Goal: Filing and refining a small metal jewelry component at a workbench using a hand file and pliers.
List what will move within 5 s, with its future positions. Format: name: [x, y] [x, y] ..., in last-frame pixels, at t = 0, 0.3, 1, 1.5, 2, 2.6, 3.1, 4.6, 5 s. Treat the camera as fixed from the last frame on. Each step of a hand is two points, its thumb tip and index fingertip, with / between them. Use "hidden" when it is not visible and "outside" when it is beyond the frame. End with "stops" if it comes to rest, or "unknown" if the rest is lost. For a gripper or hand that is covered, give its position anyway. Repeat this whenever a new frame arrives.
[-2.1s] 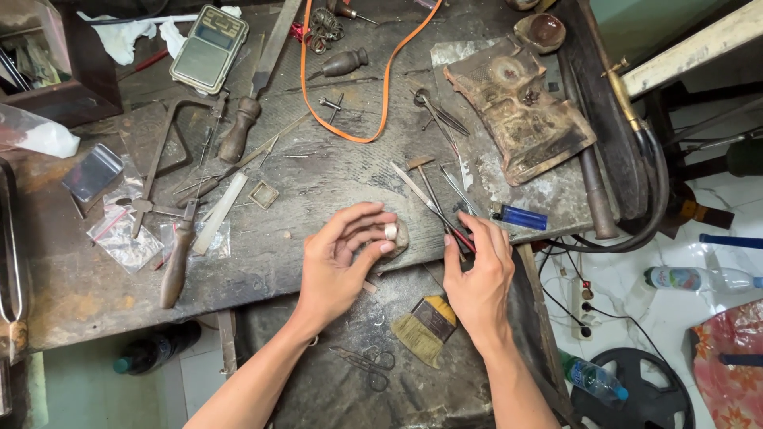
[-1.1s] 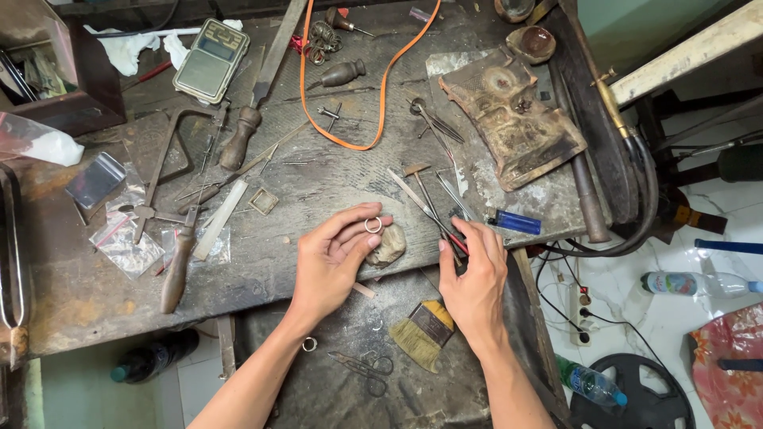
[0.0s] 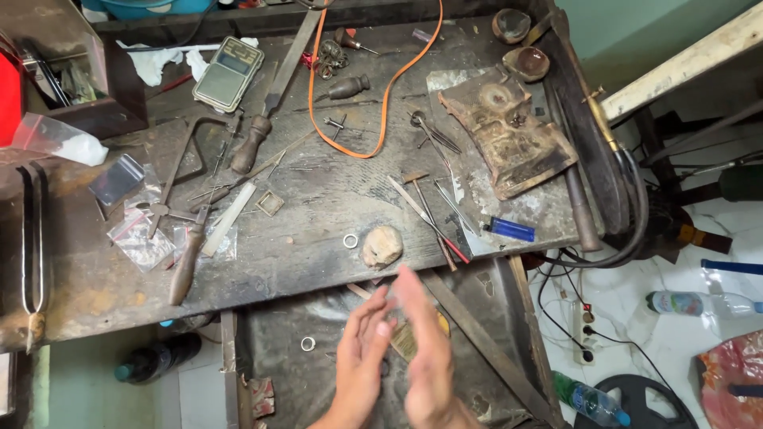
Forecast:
jeweler's saw with wooden handle: [191, 209] [191, 209] [191, 209] [194, 207] [235, 258] [467, 298] [439, 282] [454, 270] [453, 265]
clear zip bag with red seal: [216, 243] [216, 243] [216, 243] [216, 243] [216, 243] [216, 243] [216, 243] [235, 242] [235, 239]
white emery board: [228, 219] [228, 219] [228, 219] [228, 219] [228, 219] [228, 219] [218, 216] [211, 219] [197, 216]
left hand: [385, 327]/[384, 305] [313, 303]/[373, 265] [322, 290]/[324, 269] [202, 233]/[184, 234] [224, 283]/[234, 281] [338, 292]/[342, 291] [211, 229]/[207, 224] [210, 222]/[195, 213] [361, 232]/[361, 221]
right hand: [422, 355]/[408, 279] [406, 350]/[410, 294] [408, 363]/[405, 309] [388, 357]/[390, 326] [374, 366]/[372, 342] [422, 333]/[409, 303] [428, 336]/[436, 301] [444, 328]/[454, 295] [445, 327]/[453, 290]

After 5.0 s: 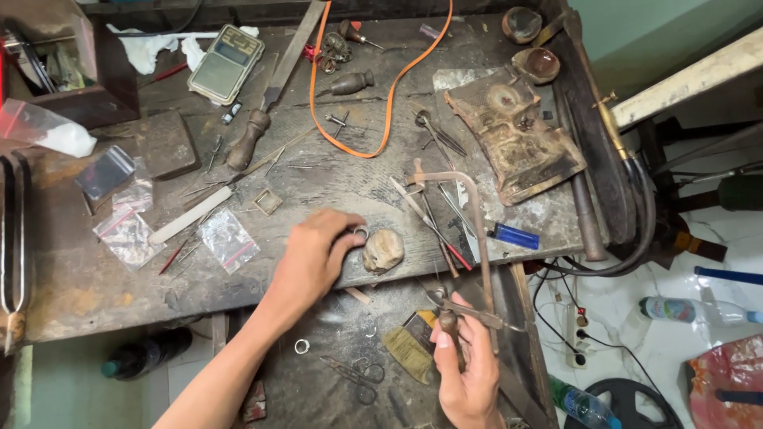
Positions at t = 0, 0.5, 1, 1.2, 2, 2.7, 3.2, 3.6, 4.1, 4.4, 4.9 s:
silver ring: [360, 235] [384, 224] stops
jeweler's saw with wooden handle: [455, 274] [427, 267] [408, 258] [405, 257] [403, 254] [398, 252] [390, 254] [391, 254] [385, 255] stops
left hand: [362, 236]/[361, 225] [382, 226]/[386, 214] [379, 229]/[385, 213] [380, 228]/[384, 212] [381, 225]/[384, 216] [381, 227]/[383, 216] stops
right hand: [445, 338]/[454, 298] [423, 333]/[434, 291] [411, 319]/[413, 300] [410, 317]/[417, 289] [408, 313]/[410, 286] [404, 310]/[403, 289] [401, 311]/[405, 288] [401, 313]/[407, 290] [402, 310]/[404, 283] stops

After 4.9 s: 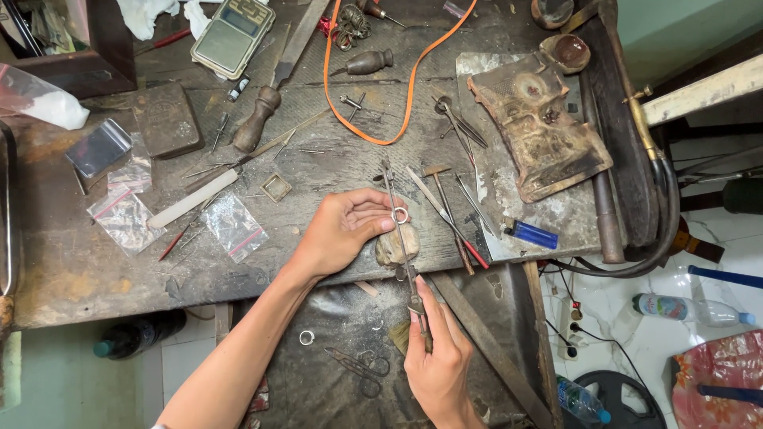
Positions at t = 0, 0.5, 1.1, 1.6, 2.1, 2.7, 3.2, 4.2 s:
jeweler's saw with wooden handle: [405, 256] [404, 257] [403, 257] [402, 258] [398, 261] [395, 264] [397, 268] [394, 273]
left hand: [394, 223]/[394, 212] [394, 224]/[384, 217] [397, 223]/[388, 211] [398, 225]/[386, 218] [391, 218]/[381, 221] [383, 224]/[387, 204] [386, 223]/[383, 228] [386, 226]/[381, 231]
right hand: [418, 311]/[420, 283] [419, 312]/[420, 283] [420, 313]/[419, 282] [420, 311]/[420, 281] [416, 316]/[418, 285] [416, 320]/[417, 289] [417, 324]/[418, 293] [410, 331]/[412, 298]

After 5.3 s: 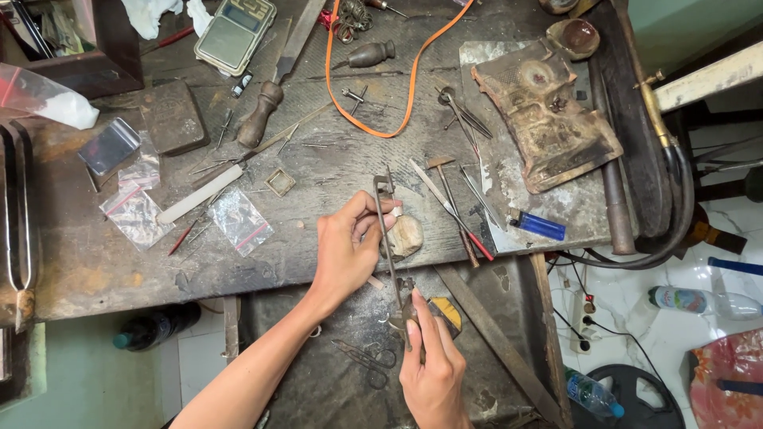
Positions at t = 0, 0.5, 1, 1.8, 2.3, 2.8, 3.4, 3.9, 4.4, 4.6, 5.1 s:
jeweler's saw with wooden handle: [393, 268] [410, 257] [405, 250] [397, 261] [407, 246] [401, 245] [409, 276] [408, 242] [403, 243] [404, 247] [409, 248]
left hand: [376, 224]/[379, 225] [391, 216]/[390, 216] stops
right hand: [412, 327]/[414, 295] [416, 314]/[421, 286] [413, 305]/[417, 277] [415, 319]/[413, 292] [412, 305]/[418, 283] [408, 301]/[412, 272] [415, 330]/[419, 303] [411, 299]/[414, 282] [407, 300]/[412, 273] [409, 306]/[414, 278] [414, 308]/[414, 297]

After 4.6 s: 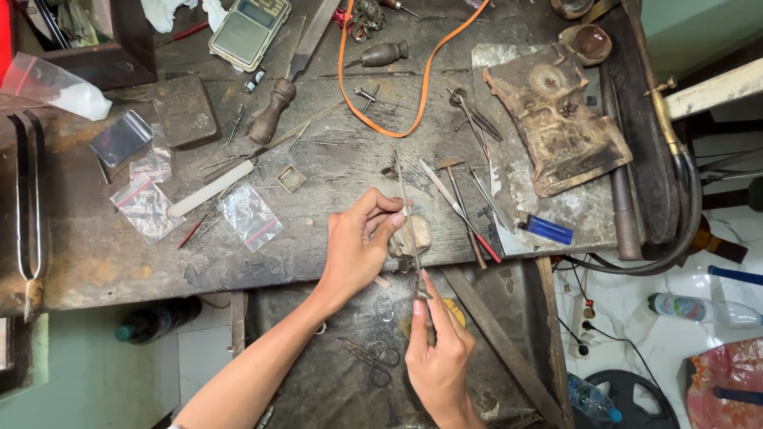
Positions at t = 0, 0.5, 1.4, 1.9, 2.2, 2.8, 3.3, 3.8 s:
right hand: [418, 305]/[424, 278] [423, 307]/[423, 297] [417, 300]/[423, 274] [426, 317]/[424, 296] [421, 298]/[429, 283] [418, 298]/[416, 282] [417, 307]/[422, 281] [423, 301]/[422, 287]

